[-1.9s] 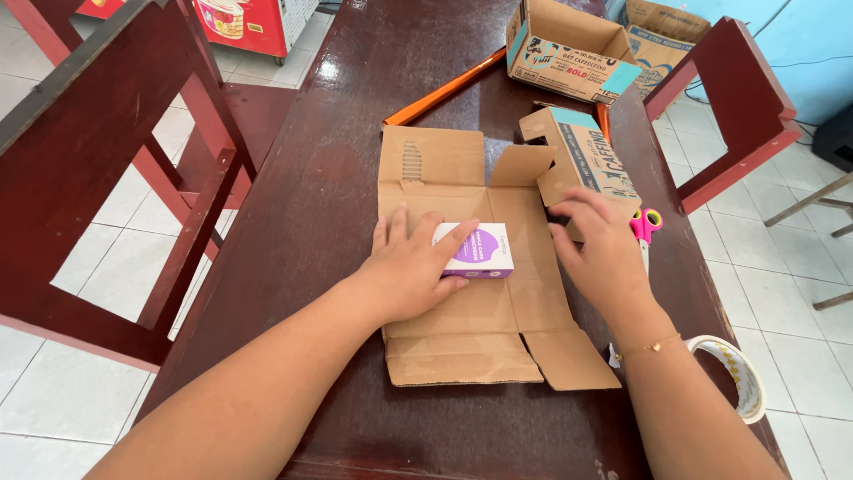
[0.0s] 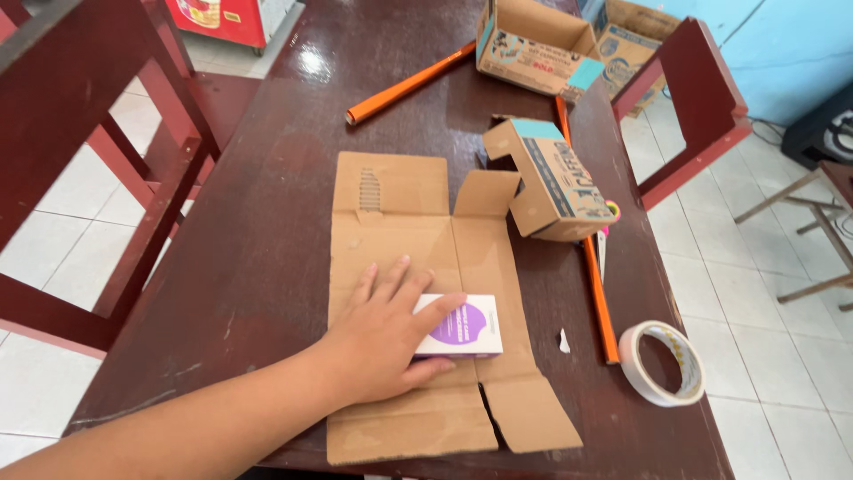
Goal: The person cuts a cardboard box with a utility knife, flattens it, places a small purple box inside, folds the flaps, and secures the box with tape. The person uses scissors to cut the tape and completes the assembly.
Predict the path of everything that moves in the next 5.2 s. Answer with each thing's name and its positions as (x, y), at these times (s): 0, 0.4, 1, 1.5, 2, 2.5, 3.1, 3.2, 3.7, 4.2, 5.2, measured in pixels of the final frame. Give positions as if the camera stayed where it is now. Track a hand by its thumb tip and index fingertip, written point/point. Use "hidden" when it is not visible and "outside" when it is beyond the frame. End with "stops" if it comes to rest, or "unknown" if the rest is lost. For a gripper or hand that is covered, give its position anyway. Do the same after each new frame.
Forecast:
large flattened cardboard sheet: (420, 293) (428, 306) (428, 306) (428, 306) (428, 306) (428, 306) (432, 235) (434, 228) stops
small purple and white box: (456, 325) (462, 290) (465, 287) (463, 276) (441, 278) (425, 277) (432, 269) (434, 266) (437, 259) (438, 251) (453, 252)
small Caffino cardboard piece: (552, 180) (554, 179) (496, 110) (483, 127) stops
orange utility knife: hidden hidden hidden (547, 163) (660, 139) (506, 213) (484, 224) (485, 225) (493, 217) (501, 213) (490, 220)
left hand: (448, 367)/(458, 296) (454, 325)/(461, 263) (458, 323)/(463, 258) (458, 313)/(460, 248) (424, 308)/(442, 250) (428, 462)/(408, 381) (404, 341)/(404, 335) (410, 320)/(410, 312) (431, 291)/(416, 274) (429, 283)/(407, 268) (445, 319)/(439, 258)
right hand: (815, 269)/(837, 239) (546, 227)/(596, 175) (578, 130)/(582, 131) (575, 173)/(577, 173) (649, 160)/(646, 152) (476, 259)/(487, 235) (458, 304)/(476, 246) (459, 304)/(479, 248) (477, 275)/(485, 249) (480, 260)/(489, 239) (474, 261)/(477, 244)

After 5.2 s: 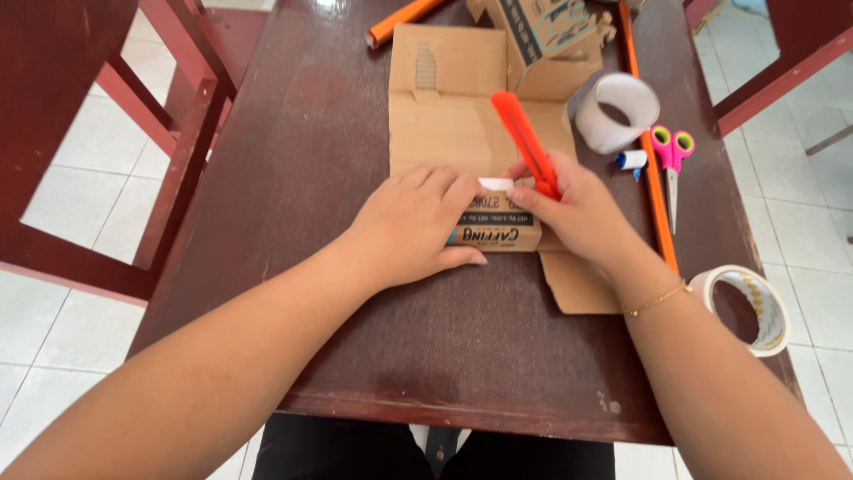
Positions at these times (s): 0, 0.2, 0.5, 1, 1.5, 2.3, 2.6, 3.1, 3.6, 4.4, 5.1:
large flattened cardboard sheet: (467, 153) (464, 154) (472, 151) (443, 132) (443, 130) (445, 132) (438, 132) (431, 131) (437, 131) stops
small purple and white box: (486, 185) (481, 187) (477, 192) (462, 168) (466, 169) (458, 172) (459, 174) (432, 172) (434, 174) (444, 176) (452, 172)
orange utility knife: (528, 147) (532, 145) (574, 137) (561, 142) (571, 134) (568, 131) (546, 144) (520, 155) (516, 157) (519, 166) (524, 159)
left hand: (480, 259)/(471, 192) (478, 261)/(474, 195) (477, 264)/(477, 202) (457, 235)/(450, 177) (464, 240)/(449, 172) (466, 229)/(440, 158) (476, 223)/(457, 157) (490, 214)/(456, 148) (492, 233)/(460, 164) (485, 214)/(465, 162) (491, 225)/(482, 156)
right hand: (510, 195)/(513, 175) (537, 174)/(523, 165) (561, 163)/(567, 137) (547, 195)/(568, 116) (550, 182)/(587, 105) (560, 181)/(585, 108) (545, 188)/(562, 127) (504, 192)/(491, 174) (502, 194)/(487, 179) (513, 195)/(493, 181) (504, 189)/(495, 173)

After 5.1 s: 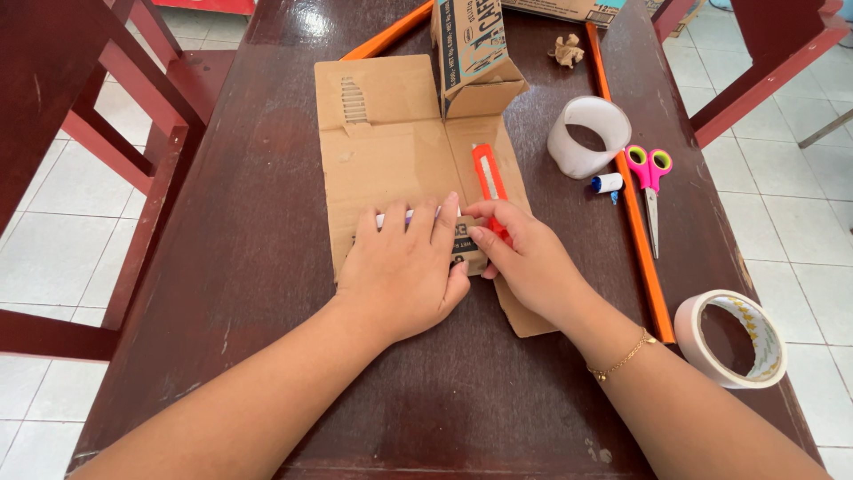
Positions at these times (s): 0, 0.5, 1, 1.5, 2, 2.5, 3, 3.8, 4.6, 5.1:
orange utility knife: (492, 197) (508, 246) (490, 269) (490, 266) (484, 266) (482, 265) (478, 270) (476, 271) (482, 285) (484, 294)
left hand: (461, 271)/(446, 198) (456, 255)/(438, 199) (450, 250)/(438, 200) (449, 250)/(437, 202) (450, 250)/(436, 203) (450, 252)/(437, 203) (450, 250)/(435, 207) (451, 249)/(431, 214) (451, 249)/(434, 206) (453, 250)/(435, 209)
right hand: (473, 231)/(464, 213) (515, 308)/(534, 235) (504, 325)/(510, 267) (504, 321)/(510, 266) (494, 323)/(498, 266) (492, 321)/(494, 266) (491, 322)/(487, 265) (486, 332)/(486, 275) (496, 337)/(494, 288) (495, 352)/(492, 301)

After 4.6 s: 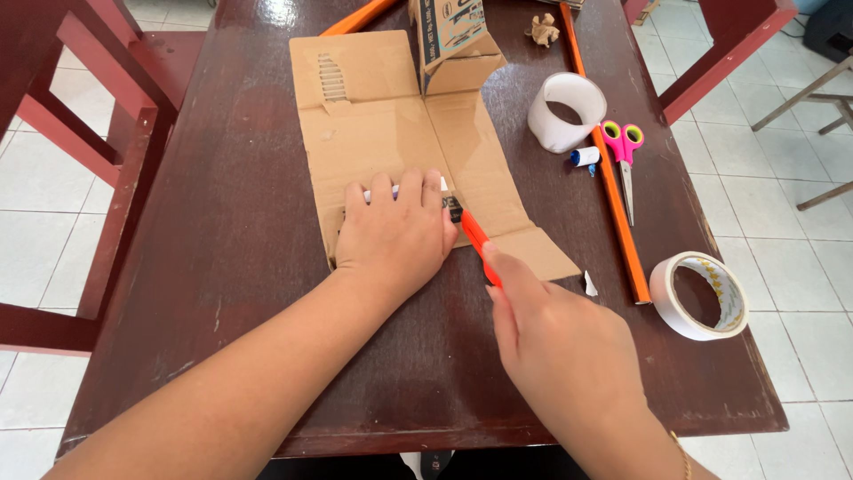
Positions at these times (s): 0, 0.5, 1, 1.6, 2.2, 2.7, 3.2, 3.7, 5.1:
small purple and white box: (403, 191) (404, 189) (403, 188) (405, 187) (404, 187) (402, 187) (400, 185) (407, 187) (419, 182)
orange utility knife: (480, 248) (481, 256) (483, 267) (483, 278) (483, 289) (489, 304) (585, 209) stops
left hand: (445, 217)/(428, 175) (447, 217)/(429, 178) (445, 215)/(427, 176) (446, 217)/(429, 174) (445, 216)/(428, 173) (445, 217)/(428, 174) (452, 227)/(425, 168) (455, 228)/(422, 169) (455, 226)/(458, 185)
right hand: (496, 295)/(493, 249) (495, 311)/(490, 263) (496, 336)/(493, 273) (494, 341)/(497, 290) (494, 353)/(495, 303) (505, 373)/(508, 320) (606, 268)/(598, 214) (499, 240)/(503, 216) (469, 226)/(472, 215)

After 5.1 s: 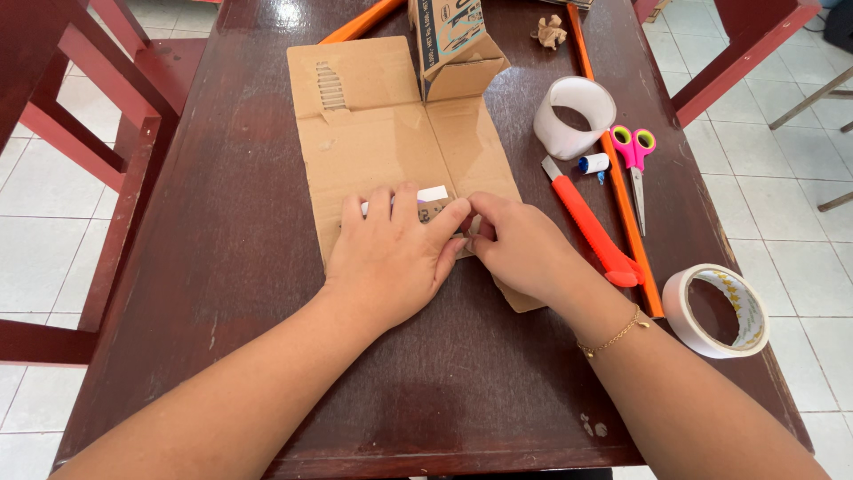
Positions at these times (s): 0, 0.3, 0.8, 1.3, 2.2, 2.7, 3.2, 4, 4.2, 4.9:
left hand: (457, 243)/(459, 201) (457, 245)/(432, 203) (446, 255)/(438, 201) (445, 255)/(437, 201) (448, 256)/(437, 208) (449, 255)/(434, 204) (449, 256)/(455, 211) (450, 261)/(457, 217) (453, 263)/(435, 194) (445, 274)/(414, 221)
right hand: (472, 241)/(475, 230) (477, 242)/(473, 233) (477, 236)/(474, 229) (479, 213)/(484, 198) (476, 223)/(471, 198) (492, 205)/(504, 195) (500, 201)/(481, 187) (487, 229)/(473, 159) (491, 276)/(448, 211) (457, 256)/(462, 218)

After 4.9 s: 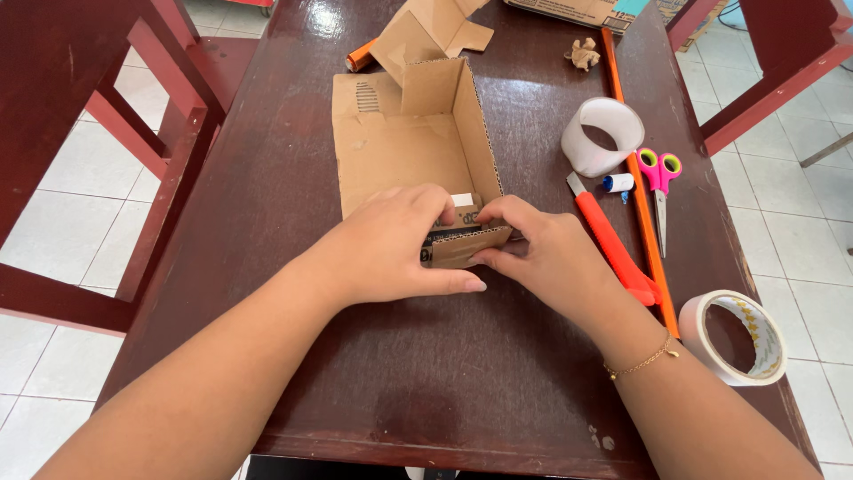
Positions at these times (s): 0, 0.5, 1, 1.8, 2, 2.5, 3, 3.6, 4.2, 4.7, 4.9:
large flattened cardboard sheet: (420, 157) (418, 158) (422, 162) (376, 173) (349, 201) (373, 237) (391, 297) (434, 306) (456, 304) (459, 298) (458, 296)
small purple and white box: (456, 201) (456, 202) (459, 205) (435, 210) (448, 208) (462, 243) (456, 235) (461, 220) (469, 213) stops
orange utility knife: (610, 243) (610, 243) (610, 243) (610, 243) (610, 243) (610, 243) (610, 243) (610, 243) (610, 243) (582, 216) (595, 253)
left hand: (465, 272)/(440, 219) (450, 269)/(441, 221) (461, 274)/(452, 209) (439, 245)/(447, 189) (468, 239)/(491, 150) (461, 213)/(514, 161) (442, 214)/(462, 166) (442, 237)/(470, 136) (450, 223)/(467, 189) (444, 216)/(459, 188) (443, 217)/(459, 188)
right hand: (478, 257)/(485, 220) (477, 259)/(466, 206) (483, 270)/(472, 207) (493, 233)/(500, 159) (499, 219)/(524, 162) (458, 264)/(490, 184) (482, 265)/(492, 175) (475, 239)/(481, 180) (478, 227)/(495, 194) (585, 234)/(586, 206) (578, 238)/(596, 223)

